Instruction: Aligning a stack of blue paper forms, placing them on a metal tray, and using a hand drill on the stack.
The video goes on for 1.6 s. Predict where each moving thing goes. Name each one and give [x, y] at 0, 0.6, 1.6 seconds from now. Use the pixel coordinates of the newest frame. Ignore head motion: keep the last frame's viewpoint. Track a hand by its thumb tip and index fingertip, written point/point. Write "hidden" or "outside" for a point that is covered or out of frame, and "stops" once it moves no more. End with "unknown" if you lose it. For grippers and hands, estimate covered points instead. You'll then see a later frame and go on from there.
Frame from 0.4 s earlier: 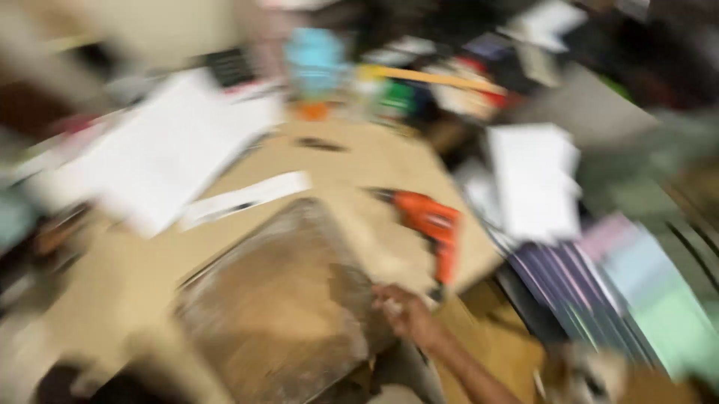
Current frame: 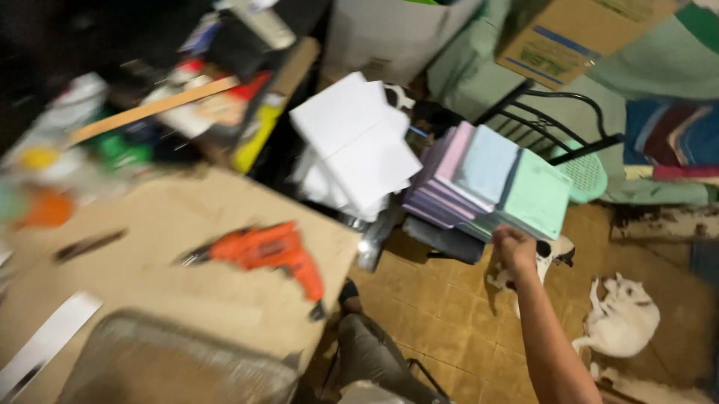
stack of blue paper forms: [486, 165] [497, 161] [509, 157]
right hand: [495, 231]/[492, 229] [491, 201]/[500, 202] [506, 189]/[496, 195]

